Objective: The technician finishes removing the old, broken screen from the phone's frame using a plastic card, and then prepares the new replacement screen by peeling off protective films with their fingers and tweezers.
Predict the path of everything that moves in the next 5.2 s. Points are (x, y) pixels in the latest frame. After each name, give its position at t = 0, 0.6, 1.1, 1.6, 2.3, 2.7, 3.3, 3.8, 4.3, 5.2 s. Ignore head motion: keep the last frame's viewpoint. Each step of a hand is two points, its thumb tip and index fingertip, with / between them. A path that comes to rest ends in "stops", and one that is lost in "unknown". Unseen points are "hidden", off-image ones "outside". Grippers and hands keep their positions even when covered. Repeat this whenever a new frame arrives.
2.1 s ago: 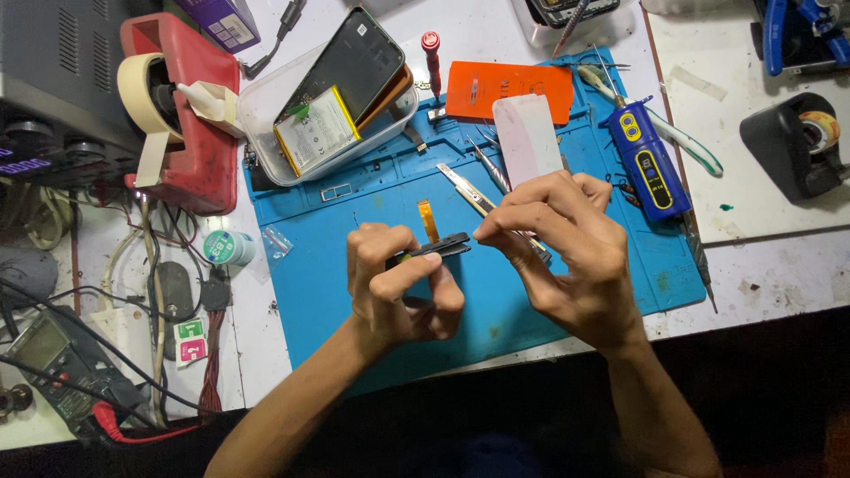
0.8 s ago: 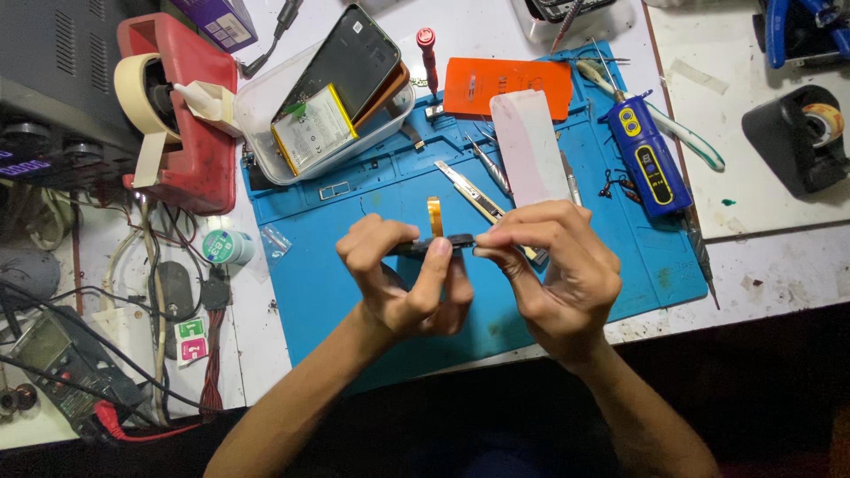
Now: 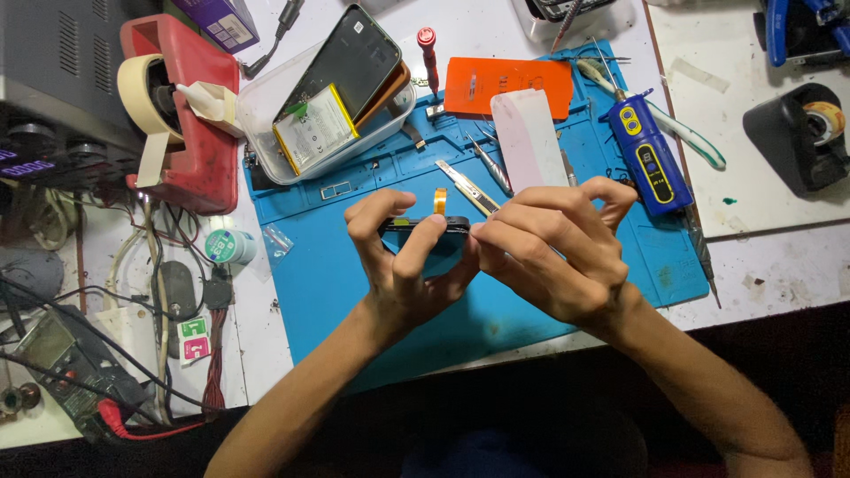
phone screen with orange flex cable: (420, 231) (424, 235) (426, 238) (423, 239) (412, 228) (411, 238) (406, 240) (413, 234) (426, 235) (445, 228)
black and silver phone frame: (420, 224) (427, 227) (426, 231) (424, 232) (412, 219) (411, 228) (406, 229) (412, 217) (429, 217) (447, 202)
red and white plastic card: (529, 146) (529, 146) (529, 146) (529, 146) (643, 150) (544, 257) (493, 262) (516, 257) (514, 260) (562, 248)
left hand: (468, 229)/(437, 227) (462, 233)/(453, 239) (458, 258)/(451, 242) (449, 270)/(446, 251) (373, 227)/(371, 214) (376, 234)/(373, 218) (370, 231)/(372, 208) (394, 234)/(396, 213) (406, 241)/(421, 228) (482, 230)/(419, 163)
right hand: (475, 224)/(478, 231) (476, 244)/(474, 235) (584, 151)/(585, 143) (579, 137)/(594, 144) (505, 206)/(516, 183) (451, 246)/(471, 214) (423, 238)/(435, 222) (452, 256)/(443, 243) (464, 249)/(460, 244) (520, 232)/(526, 225)

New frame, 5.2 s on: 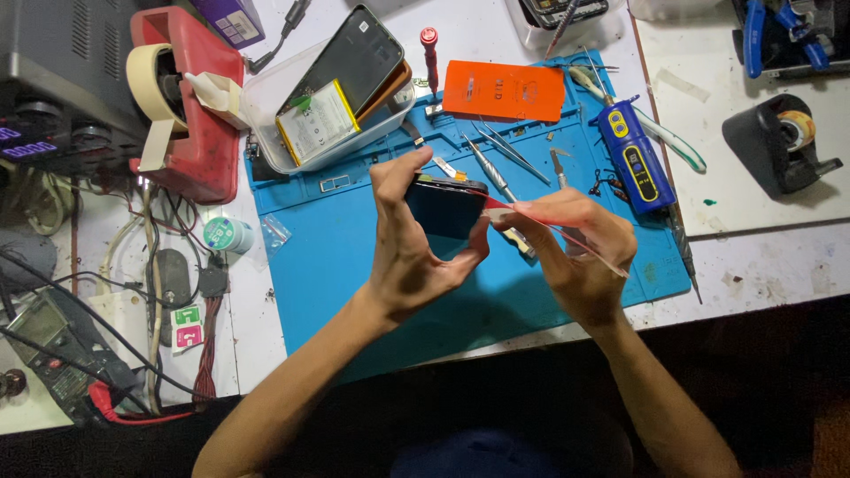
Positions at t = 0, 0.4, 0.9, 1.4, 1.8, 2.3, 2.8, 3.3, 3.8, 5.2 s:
phone screen with orange flex cable: (445, 212) (465, 211) (443, 199) (448, 212) (457, 220) (458, 208) (423, 228) (425, 238) (435, 239) (421, 244)
black and silver phone frame: (448, 187) (471, 184) (437, 167) (436, 174) (434, 176) (457, 192) (423, 220) (425, 231) (435, 227) (410, 231)
red and white plastic card: (555, 231) (554, 215) (521, 174) (514, 197) (493, 186) (546, 184) (529, 223) (535, 232) (521, 230) (432, 231)
left hand: (480, 218)/(423, 147) (490, 231)/(455, 156) (486, 216)/(417, 148) (496, 223)/(427, 159) (498, 227)/(433, 163) (454, 226)/(465, 156) (457, 227)/(464, 196) (460, 233)/(466, 216) (448, 234)/(421, 183) (402, 244)/(399, 222)
right hand: (515, 219)/(522, 211) (517, 210)/(524, 202) (497, 178)/(504, 166) (517, 182)/(489, 169) (499, 178)/(466, 173) (516, 204)/(529, 163) (520, 225)/(514, 226) (526, 228)/(513, 228) (526, 231)/(517, 230) (427, 233)/(417, 197)

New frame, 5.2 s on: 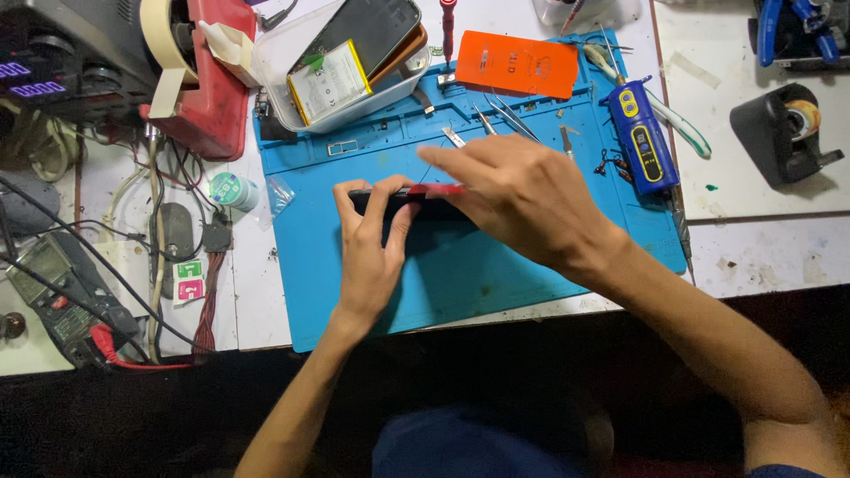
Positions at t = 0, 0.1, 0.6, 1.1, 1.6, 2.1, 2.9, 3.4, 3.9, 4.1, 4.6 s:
phone screen with orange flex cable: (428, 207) (429, 205) (414, 174) (401, 76) (405, 101) (404, 105) (404, 113) (409, 121) (566, 11) outside outside
black and silver phone frame: (418, 194) (424, 193) (375, 117) (400, 73) (391, 95) (387, 101) (384, 112) (324, 60) (369, 119) (377, 151) (387, 155)
red and white plastic card: (441, 191) (457, 169) (436, 94) (418, 83) (425, 108) (429, 117) (433, 99) (422, 110) (515, 35) (498, 81) (506, 94)
left hand: (409, 206)/(407, 184) (397, 199)/(410, 179) (363, 128)/(360, 107) (441, 146)/(382, 24) (438, 159)/(399, 58) (429, 162)/(398, 68) (435, 182)/(402, 72) (414, 155)/(369, 59) (371, 171)/(414, 76) (391, 179)/(424, 133) (387, 195)/(445, 139)
right hand: (436, 193)/(429, 155) (451, 168)/(474, 95) (459, 222)/(453, 135) (451, 178)/(439, 112) (450, 189)/(440, 130) (453, 180)/(440, 132) (449, 195)/(442, 118) (459, 201)/(453, 123) (586, 69)/outside (553, 59)/(527, 33) (561, 50)/(546, 22)

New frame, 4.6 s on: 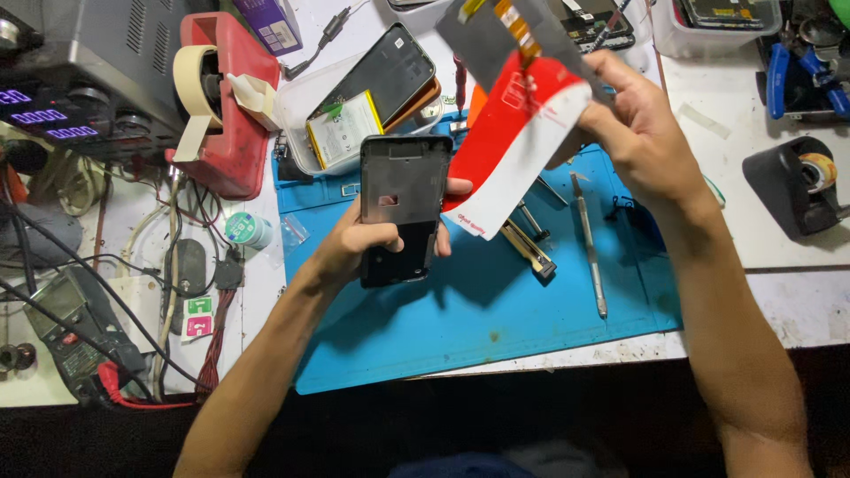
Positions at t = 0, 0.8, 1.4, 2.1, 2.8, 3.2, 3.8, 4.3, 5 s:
phone screen with orange flex cable: (525, 46) (544, 83) (439, 66) (381, 84) (422, 171) (437, 216) (436, 227) (438, 228) (426, 207)
black and silver phone frame: (402, 210) (346, 165) (336, 197) (413, 235) (435, 284) stops
red and white plastic card: (518, 139) (315, 80) stops
left hand: (400, 243)/(459, 188) (349, 190)/(365, 102) (295, 194)/(356, 130) (416, 199)/(399, 219) (380, 133)/(414, 115) (451, 176)/(450, 176) (457, 194)/(446, 215) (455, 195)/(441, 219) (440, 178)/(441, 183)
right hand: (573, 108)/(558, 81) (607, 119)/(604, 96) (499, 53)/(479, 24) (444, 63)/(434, 58) (473, 209)/(469, 190) (472, 183)/(461, 183) (470, 200)/(467, 197) (490, 193)/(492, 196) (473, 198)/(457, 196)

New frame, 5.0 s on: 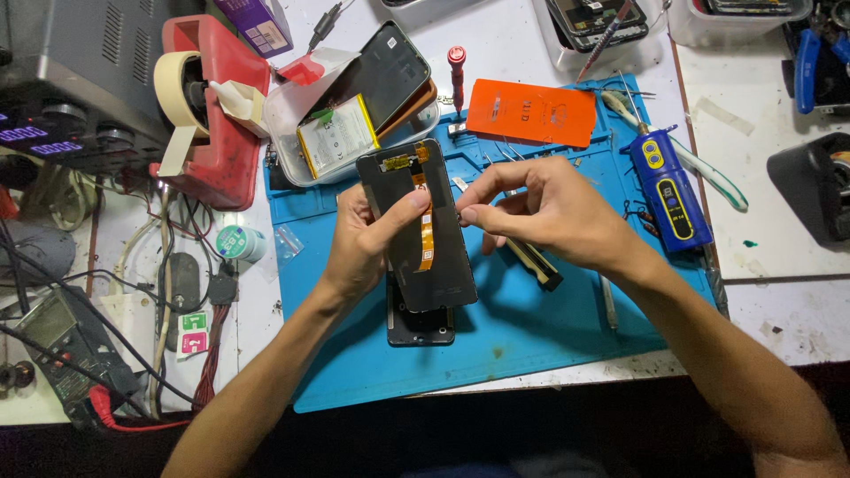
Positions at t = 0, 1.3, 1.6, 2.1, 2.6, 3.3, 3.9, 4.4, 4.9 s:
phone screen with orange flex cable: (417, 226) (415, 214) (414, 215) (419, 214) (415, 220) (425, 226) (431, 230) (431, 246) (438, 259)
left hand: (432, 194)/(433, 199) (420, 176)/(427, 186) (416, 178)/(423, 182) (421, 172)/(429, 184) (419, 175)/(423, 184) (415, 189)/(431, 232) (420, 177)/(440, 218) (451, 204)/(450, 206) (464, 214)/(461, 228)
right hand: (468, 215)/(451, 212) (505, 214)/(500, 236) (467, 202)/(459, 202) (465, 193)/(464, 201) (469, 182)/(472, 201) (468, 211)/(469, 210) (509, 173)/(507, 206) (478, 181)/(464, 177) (482, 201)/(486, 198)

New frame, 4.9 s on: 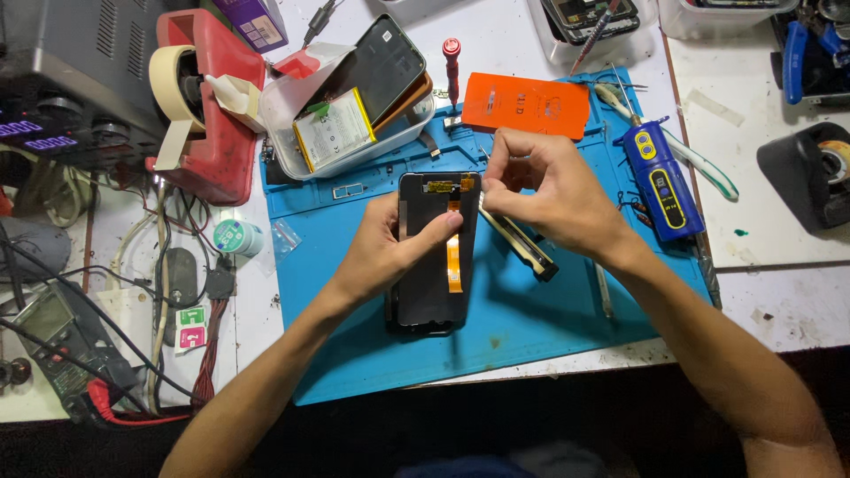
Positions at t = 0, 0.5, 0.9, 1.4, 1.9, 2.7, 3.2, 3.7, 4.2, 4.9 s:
phone screen with orange flex cable: (436, 250) (435, 250) (429, 250) (434, 251) (431, 252) (424, 259) (424, 257) (420, 257) (424, 257) (421, 250)
left hand: (461, 205)/(457, 219) (462, 210)/(456, 218) (457, 214)/(451, 219) (457, 214)/(451, 225) (452, 222)/(448, 233) (449, 232)/(449, 230) (453, 235)/(451, 231) (448, 235)/(444, 239) (453, 227)/(447, 234) (452, 211)/(446, 212)
right hand: (478, 192)/(482, 189) (504, 176)/(509, 181) (488, 176)/(476, 178) (480, 192)/(481, 188) (484, 197)/(491, 197) (522, 174)/(514, 197) (487, 200)/(485, 205) (489, 205)/(484, 208) (483, 200)/(490, 201) (501, 201)/(500, 202)

